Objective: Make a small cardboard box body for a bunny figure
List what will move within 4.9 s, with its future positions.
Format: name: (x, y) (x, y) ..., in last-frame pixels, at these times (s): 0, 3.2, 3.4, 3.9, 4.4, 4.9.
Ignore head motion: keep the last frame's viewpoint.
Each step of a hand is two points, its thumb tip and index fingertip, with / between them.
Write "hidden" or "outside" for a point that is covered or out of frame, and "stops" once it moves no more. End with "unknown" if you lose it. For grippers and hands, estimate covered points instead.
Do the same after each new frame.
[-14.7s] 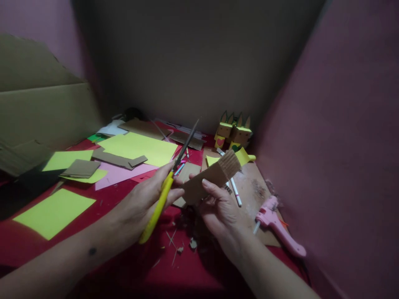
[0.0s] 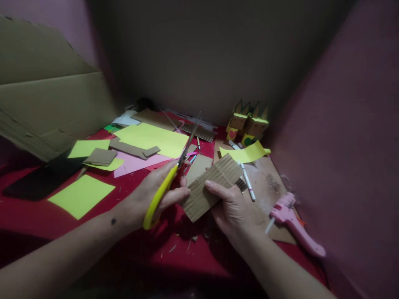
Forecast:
scissors with yellow and red handles: (176, 169) hidden hidden (158, 173) (160, 175) (163, 178)
creased brown cardboard strip: (211, 187) (222, 181) (219, 182) (219, 183) (216, 186) (223, 160)
right hand: (207, 181)/(213, 168) (215, 178)/(221, 168) (216, 177)/(222, 167) (219, 176)/(227, 166) (237, 162)/(220, 163) (254, 149)/(239, 152)

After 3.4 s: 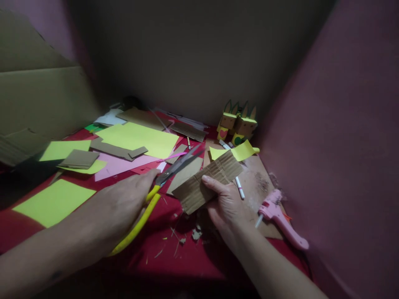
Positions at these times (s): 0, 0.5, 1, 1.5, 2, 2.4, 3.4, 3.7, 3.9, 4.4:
creased brown cardboard strip: (207, 182) (207, 183) (204, 186) (210, 160) (209, 154) (212, 162) (218, 173) (216, 178) (214, 180) (213, 183)
right hand: (203, 178)/(210, 167) (207, 176)/(215, 166) (225, 162)/(209, 163) (240, 148)/(227, 151) (231, 182)/(228, 170) (222, 183)/(219, 162) (217, 189)/(226, 166) (210, 193)/(221, 173) (207, 196)/(217, 176) (223, 189)/(214, 182)

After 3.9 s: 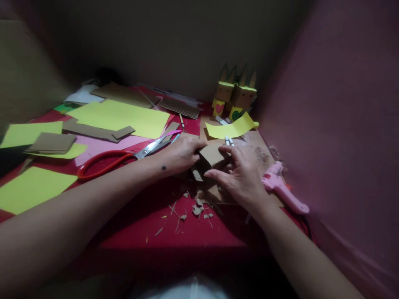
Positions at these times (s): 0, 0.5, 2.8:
creased brown cardboard strip: (212, 155) (211, 160) (217, 163)
left hand: (197, 156)/(208, 158) (196, 157)/(204, 161) (213, 178)/(224, 147)
right hand: (204, 172)/(215, 151) (222, 164)/(212, 157) (234, 167)/(227, 169)

